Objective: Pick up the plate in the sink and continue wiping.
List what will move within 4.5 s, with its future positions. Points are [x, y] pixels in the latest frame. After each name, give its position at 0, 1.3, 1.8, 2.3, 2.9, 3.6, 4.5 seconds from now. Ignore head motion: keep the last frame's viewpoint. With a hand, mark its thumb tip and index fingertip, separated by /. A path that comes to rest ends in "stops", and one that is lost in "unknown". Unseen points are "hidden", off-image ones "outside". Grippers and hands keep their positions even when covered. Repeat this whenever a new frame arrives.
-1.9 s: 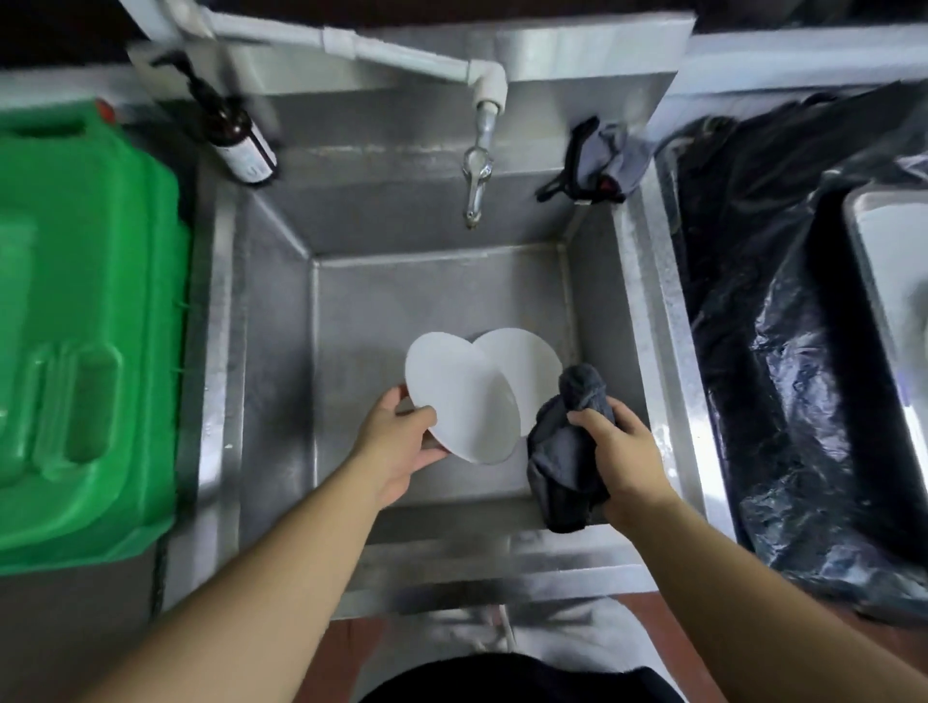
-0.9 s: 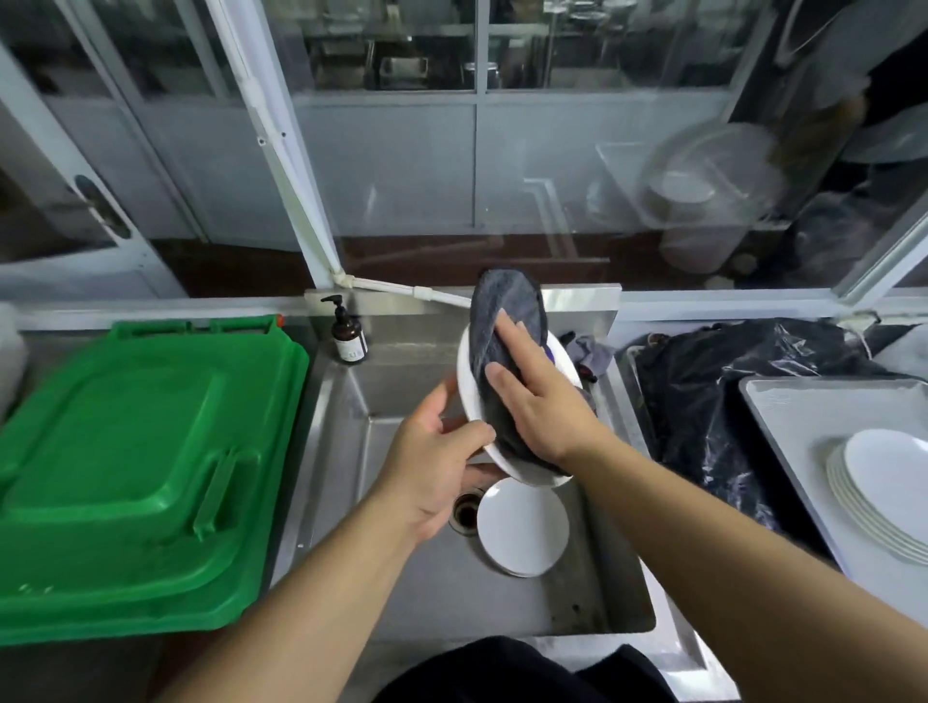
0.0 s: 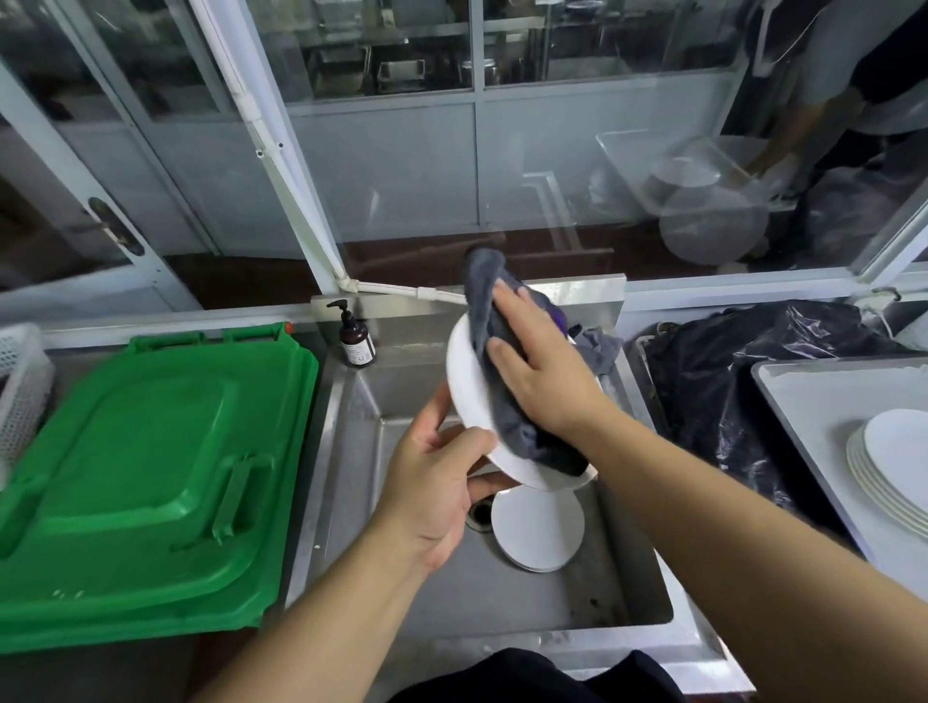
white round plate: [519, 399] [529, 393] [549, 406] [567, 419] [544, 401] [538, 386] [539, 387]
dark gray wiping cloth: [515, 362] [584, 393] [608, 400] [610, 450] [591, 415] [589, 381] [588, 386]
left hand: [496, 444]/[492, 378] [503, 445]/[496, 380] [500, 388]/[514, 406] [533, 442]/[558, 432] [496, 385]/[509, 384] [492, 357]/[496, 363] [497, 356]/[501, 365]
right hand: [499, 343]/[485, 291] [557, 334]/[564, 346] [579, 346]/[585, 356] [612, 392]/[613, 406] [601, 357]/[599, 375] [582, 322]/[586, 337] [584, 324]/[584, 343]

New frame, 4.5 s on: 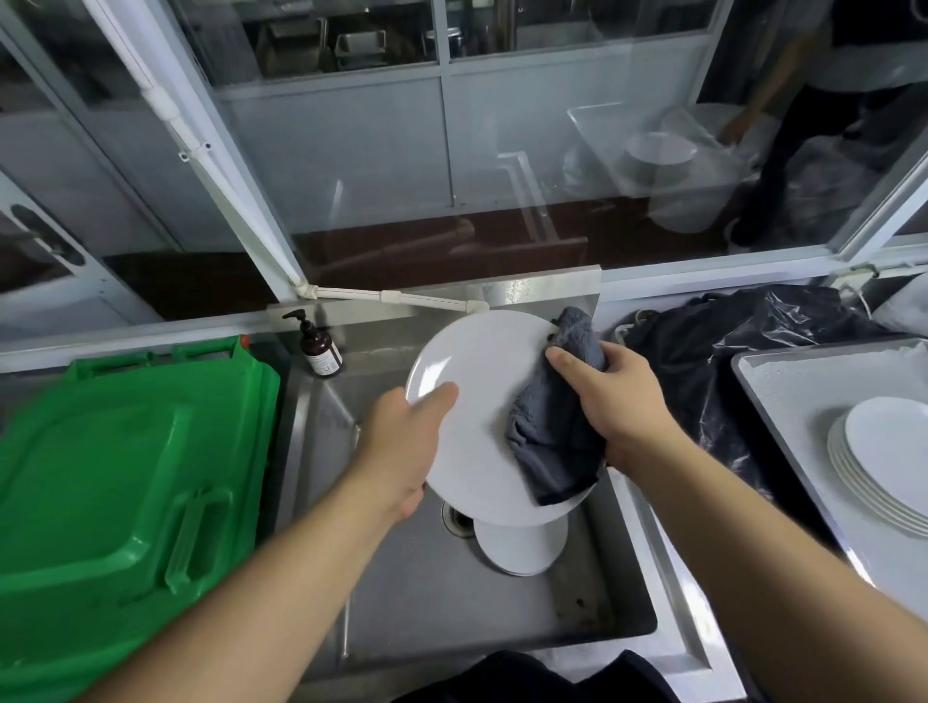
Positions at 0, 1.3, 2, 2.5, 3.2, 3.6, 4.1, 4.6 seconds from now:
white round plate: [503, 417] [503, 410] [493, 397] [501, 395] [499, 382] [475, 359] [528, 395] [504, 397]
dark gray wiping cloth: [557, 413] [556, 430] [536, 433] [562, 400] [553, 427] [566, 412] [563, 449] [584, 475]
left hand: [454, 388]/[461, 395] [451, 405]/[443, 401] [444, 412]/[454, 399] [447, 393]/[459, 380] [460, 436]/[474, 418] [433, 405]/[423, 427] [452, 457]/[492, 397] [430, 386]/[456, 378]
right hand: [550, 346]/[552, 364] [560, 370]/[560, 380] [557, 378]/[553, 385] [562, 337]/[562, 348] [582, 368]/[569, 378] [595, 348]/[574, 361] [565, 346]/[533, 358] [574, 360]/[534, 362]

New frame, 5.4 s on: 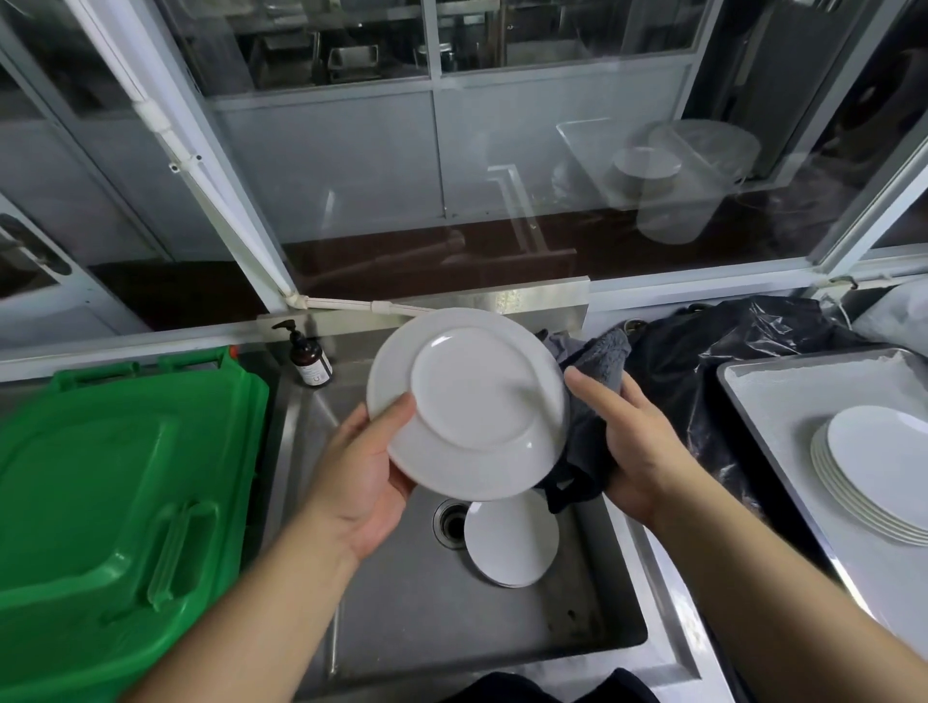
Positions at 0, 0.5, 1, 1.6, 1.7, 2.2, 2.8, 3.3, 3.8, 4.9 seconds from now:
white round plate: [468, 403] [443, 385] [457, 400] [488, 392] [491, 407] [498, 395] [498, 416] [495, 409] [492, 383] [490, 406]
dark gray wiping cloth: [587, 420] [594, 441] [591, 471] [544, 441] [562, 441] [562, 423] [580, 413] [573, 426] [547, 429] [566, 412]
left hand: [411, 402]/[415, 379] [374, 384]/[389, 357] [385, 397]/[405, 369] [464, 422]/[459, 386] [449, 426]/[449, 394] [457, 427]/[454, 384] [432, 408]/[445, 371] [436, 415]/[443, 384] [471, 424]/[465, 379] [416, 393]/[431, 357]
right hand: [569, 372]/[569, 352] [599, 396]/[556, 399] [594, 446]/[546, 423] [559, 393]/[529, 399] [567, 394]/[542, 395] [574, 380]/[540, 379] [578, 365]/[551, 366] [577, 378]/[548, 381] [566, 384]/[519, 386] [568, 365]/[538, 367]

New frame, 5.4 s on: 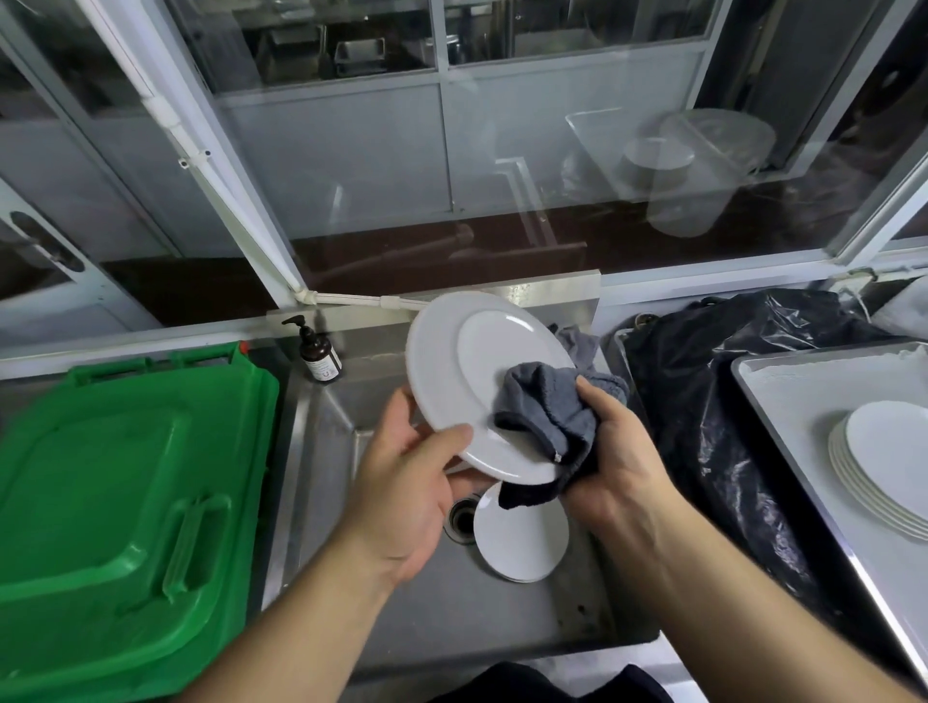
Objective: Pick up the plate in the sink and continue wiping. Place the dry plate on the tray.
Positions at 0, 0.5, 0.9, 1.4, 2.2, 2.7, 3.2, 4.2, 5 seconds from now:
white round plate: [494, 386] [493, 412] [491, 390] [522, 427] [530, 436] [521, 427] [517, 462] outside hidden
dark gray wiping cloth: [551, 423] [563, 426] [524, 449] [532, 390] [537, 418] [587, 461] [608, 509] outside hidden
left hand: [465, 426]/[460, 376] [455, 422]/[460, 393] [492, 424]/[498, 401] [504, 479]/[520, 458] [514, 499]/[537, 471] [467, 505]/[527, 448] [435, 498]/[439, 468] [666, 689]/[694, 660] unknown
right hand: [569, 377]/[529, 381] [566, 387]/[555, 385] [524, 417]/[525, 378] [520, 349]/[509, 336] [512, 366]/[511, 344] [565, 392]/[560, 412] [584, 460]/[567, 441] outside unknown

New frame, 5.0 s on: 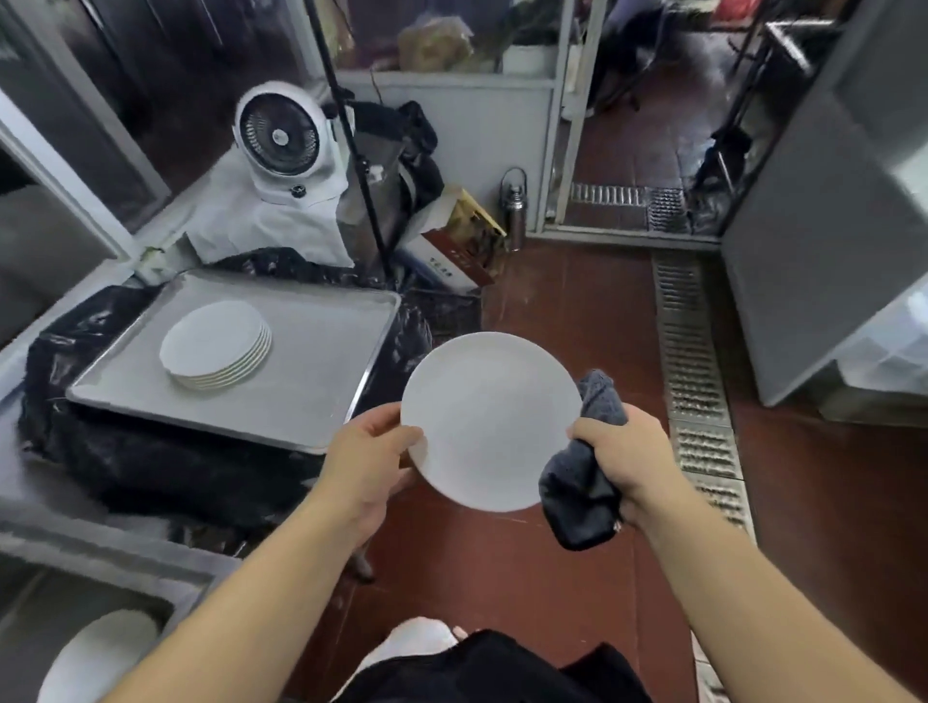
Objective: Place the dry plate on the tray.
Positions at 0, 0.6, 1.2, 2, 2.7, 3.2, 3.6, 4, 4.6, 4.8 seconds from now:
white round plate: [492, 420] [531, 292] [452, 241] [317, 312] [227, 337] [219, 343] stops
dark gray wiping cloth: [583, 468] [601, 329] [511, 250] [365, 273] [270, 299] [265, 306] [268, 302] [285, 280] [283, 317] [277, 360]
left hand: [417, 439]/[431, 410] [474, 285]/[487, 264] [408, 245]/[412, 229] [281, 337]/[280, 333] [192, 367]/[184, 368] [184, 375]/[196, 373] [182, 377]/[196, 369] [202, 370]/[206, 353] [240, 399]/[200, 411] [246, 447]/[196, 463]
right hand: [571, 432]/[577, 429] [594, 302]/[607, 308] [501, 232]/[507, 235] [348, 272]/[353, 262] [254, 295]/[251, 290] [248, 300]/[243, 297] [246, 300]/[248, 294] [269, 279]/[268, 275] [264, 319]/[257, 314] [262, 367]/[250, 363]

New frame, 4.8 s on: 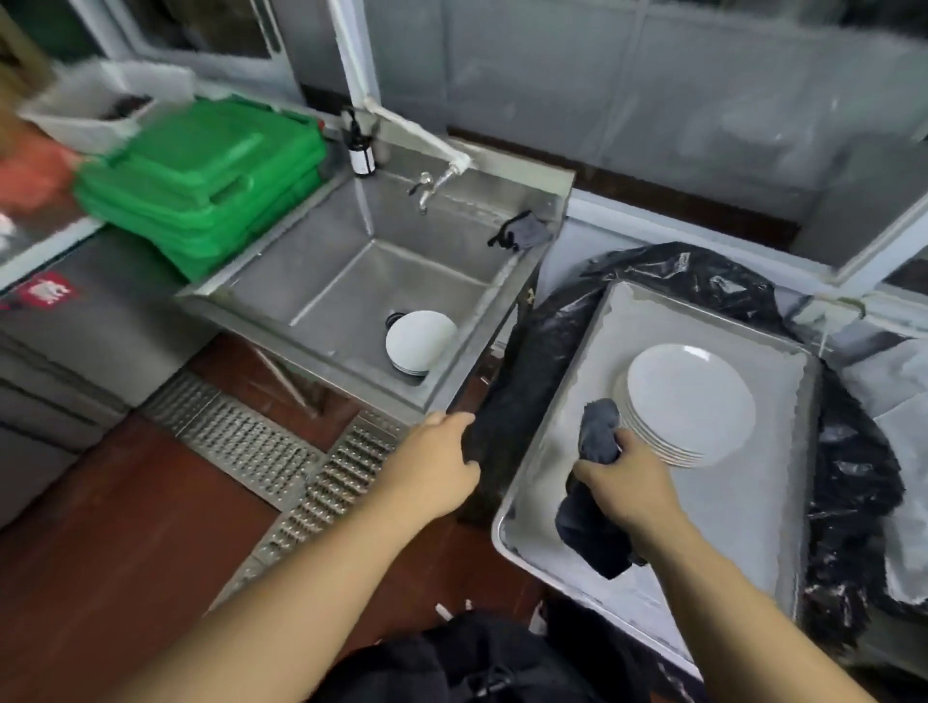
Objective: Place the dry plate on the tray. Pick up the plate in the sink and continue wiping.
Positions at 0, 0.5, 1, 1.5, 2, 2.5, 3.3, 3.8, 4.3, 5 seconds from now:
white round plate: [420, 341] [420, 341] [420, 341] [420, 341] [420, 341] [420, 341] [422, 336] [396, 308] [360, 240] [341, 137]
dark gray wiping cloth: [593, 493] [342, 470] [283, 360] [362, 311] [378, 319] [410, 350] [422, 368] [406, 341] [381, 233] [356, 135]
left hand: [472, 458]/[472, 409] [225, 491]/[224, 445] [195, 371]/[189, 341] [271, 292]/[279, 277] [310, 283]/[322, 280] [372, 319]/[376, 321] [394, 337]/[391, 332] [378, 311]/[383, 308] [338, 249]/[351, 232] [308, 150]/[331, 127]
right hand: [583, 473]/[591, 459] [323, 464]/[334, 433] [263, 348]/[272, 331] [355, 287]/[375, 284] [392, 301]/[398, 304] [425, 335]/[431, 337] [434, 353]/[443, 356] [418, 326]/[433, 331] [380, 228]/[388, 211] [341, 113]/[360, 89]

